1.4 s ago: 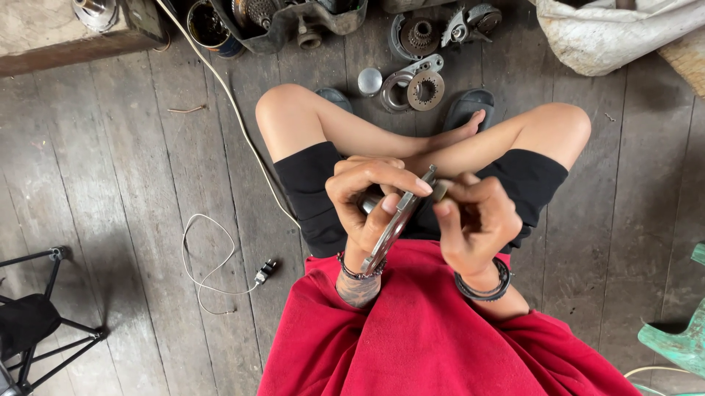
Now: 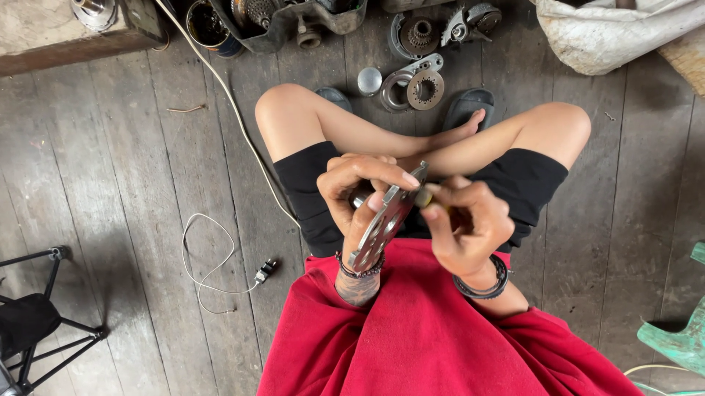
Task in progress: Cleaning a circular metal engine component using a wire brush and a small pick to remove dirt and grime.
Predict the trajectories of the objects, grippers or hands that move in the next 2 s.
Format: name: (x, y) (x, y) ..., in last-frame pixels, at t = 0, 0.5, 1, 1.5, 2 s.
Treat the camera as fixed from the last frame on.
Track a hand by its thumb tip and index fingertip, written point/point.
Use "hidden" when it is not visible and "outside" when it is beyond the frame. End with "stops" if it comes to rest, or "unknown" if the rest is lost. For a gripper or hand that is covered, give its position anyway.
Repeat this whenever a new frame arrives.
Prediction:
small yellow-handled wire brush: (424, 198) (430, 185) (437, 169) (420, 202) (436, 184)
left hand: (384, 189)/(416, 181) (388, 181)/(411, 178) (384, 178)/(409, 174) (377, 178)/(404, 167) (383, 184)/(410, 168)
right hand: (427, 200)/(429, 193) (432, 186)/(436, 181) (433, 178)/(439, 175) (422, 198)/(427, 193) (432, 193)/(438, 188)

